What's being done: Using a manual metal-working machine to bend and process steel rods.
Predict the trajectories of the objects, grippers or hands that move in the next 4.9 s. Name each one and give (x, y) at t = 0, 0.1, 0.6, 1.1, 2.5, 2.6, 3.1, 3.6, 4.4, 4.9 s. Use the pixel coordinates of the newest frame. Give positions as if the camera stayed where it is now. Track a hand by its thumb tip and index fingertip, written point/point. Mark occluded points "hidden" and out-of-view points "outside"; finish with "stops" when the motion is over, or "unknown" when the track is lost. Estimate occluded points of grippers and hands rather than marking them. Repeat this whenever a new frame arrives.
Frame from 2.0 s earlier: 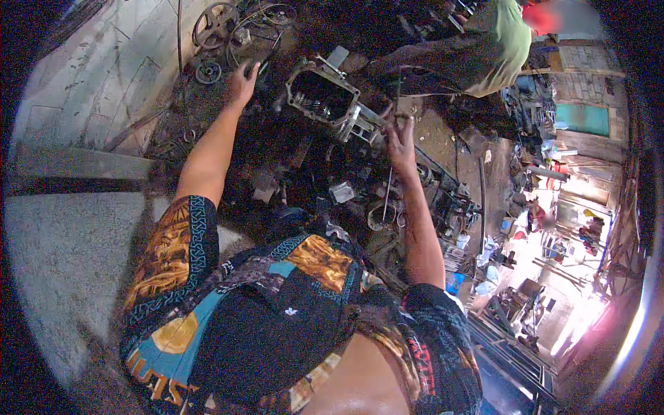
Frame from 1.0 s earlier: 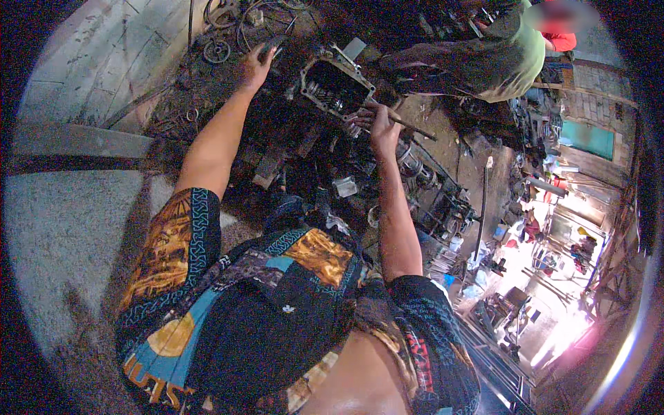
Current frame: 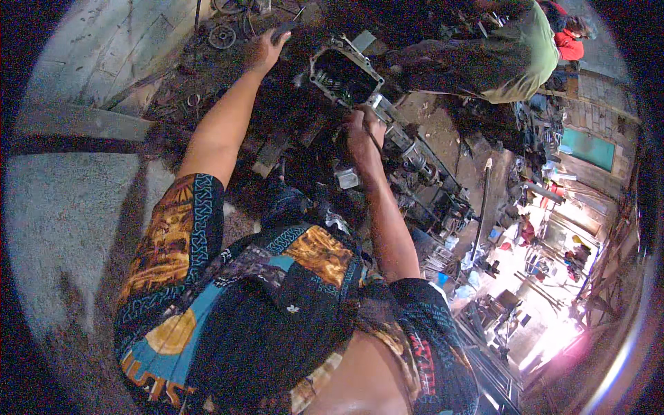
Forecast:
short steel rod: (371, 135) (376, 134) (395, 130) (373, 150) (485, 240) (479, 255) (427, 253) hidden hidden (465, 243)
left hand: (289, 35)/(275, 29) (287, 35)/(275, 30) (282, 44)/(266, 33) (284, 34)/(271, 28) (237, 147)/(223, 140) (256, 163)/(247, 157) (310, 198)/(300, 195) (282, 225)/(274, 215) (306, 223)/(297, 221) (318, 213)/(309, 211)
right hand: (358, 113)/(356, 112) (364, 114)/(362, 111) (370, 107)/(368, 106) (359, 121)/(358, 115) (458, 215)/(453, 209) (455, 238)/(451, 233) (403, 255)/(402, 252) (419, 218)/(420, 219) (443, 228)/(447, 225) (408, 241)/(404, 243)

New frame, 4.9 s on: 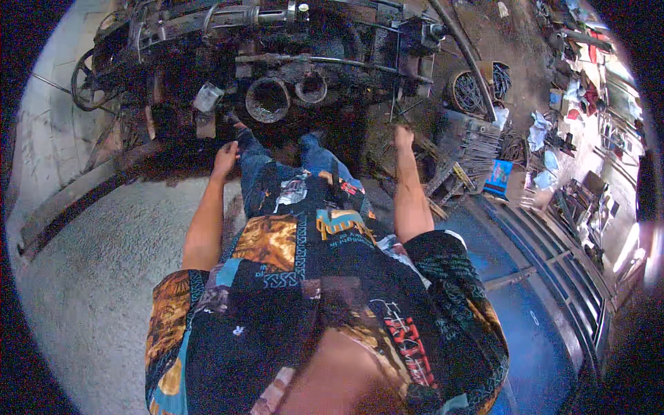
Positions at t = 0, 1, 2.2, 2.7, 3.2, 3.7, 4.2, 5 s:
short steel rod: (396, 71) (396, 71) (396, 71) (396, 45) (396, 30) (385, 25) (375, 22) (364, 19)
long steel vise handle bar: (464, 44) (446, 3) (446, 25) (437, 34) stops
sliding metal vise carriage: (423, 39) (423, 39) (423, 39) (423, 39) (423, 39) (411, 32) (401, 31) (392, 31)
left hand: (235, 143)/(235, 146) (212, 132)/(232, 114) (230, 110)/(198, 116) (234, 107)/(225, 111) (232, 1)/outside outside outside outside
right hand: (395, 121)/(394, 126) (451, 11)/outside (421, 7)/outside (422, 52)/(426, 48) (438, 33)/(429, 32) (428, 26)/(417, 24) (418, 21)/(407, 21) (404, 17)/(395, 20)

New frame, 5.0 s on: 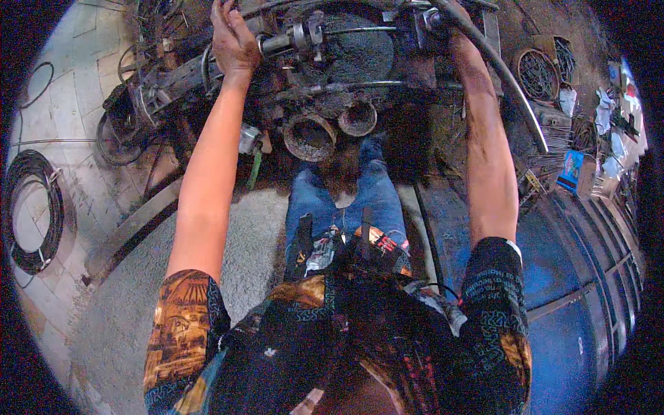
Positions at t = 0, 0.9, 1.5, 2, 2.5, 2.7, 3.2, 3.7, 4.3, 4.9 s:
right hand: (438, 4)/(428, 6) (432, 9)/(428, 7) (430, 8)/(428, 13) (448, 1)/(426, 3) (435, 7)/(419, 12) (431, 5)/(415, 6) (431, 9)/(419, 6) (429, 19)/(418, 11) (426, 7)/(412, 7) (436, 7)/(425, 4)

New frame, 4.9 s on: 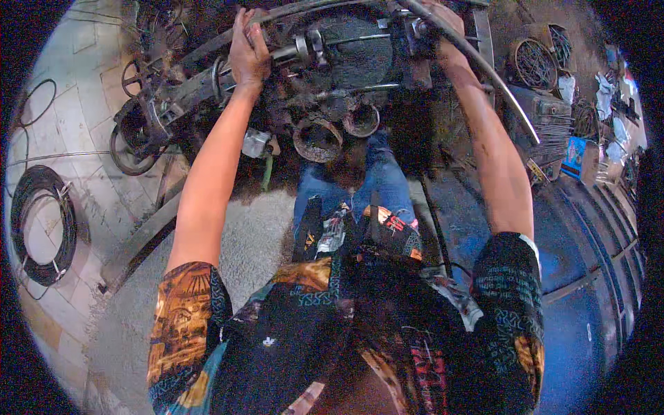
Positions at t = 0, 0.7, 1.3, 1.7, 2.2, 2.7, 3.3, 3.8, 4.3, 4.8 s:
short steel rod: (371, 36) (362, 35) (354, 39) (354, 42) (354, 39) (344, 46) stops
long steel vise handle bar: (472, 52) (472, 52) (472, 52) (472, 52) (472, 52) (414, 19) (397, 18) (397, 18) (377, 6) (404, 14)
sliding metal vise carriage: (414, 37) (414, 37) (400, 34) (395, 33) (396, 35) (394, 49) stops
left hand: (255, 25)/(243, 11) (245, 25)/(229, 15) (236, 33)/(230, 21) (235, 36)/(227, 24) (241, 31)/(228, 21) (241, 29)/(226, 23) (236, 33)/(221, 23) (237, 36)/(220, 25) (237, 31)/(228, 23) (235, 35)/(217, 25)
right hand: (429, 9)/(418, 7) (400, 51)/(429, 33) (380, 22)/(383, 4) (384, 24)/(384, 12) (383, 19)/(392, 3) outside outside/(369, 1) (346, 2)/outside outside outside

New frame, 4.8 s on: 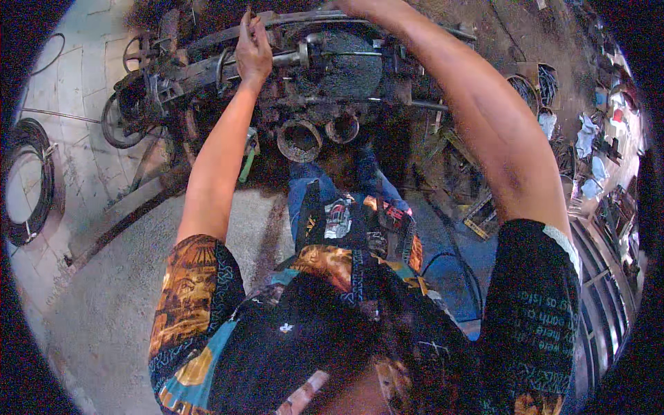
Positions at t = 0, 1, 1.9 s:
short steel rod: (358, 54) (358, 54) (377, 48)
long steel vise handle bar: (410, 35) (450, 57) (450, 57)
right hand: outside (423, 79)/(438, 71) (401, 48)/(408, 30)

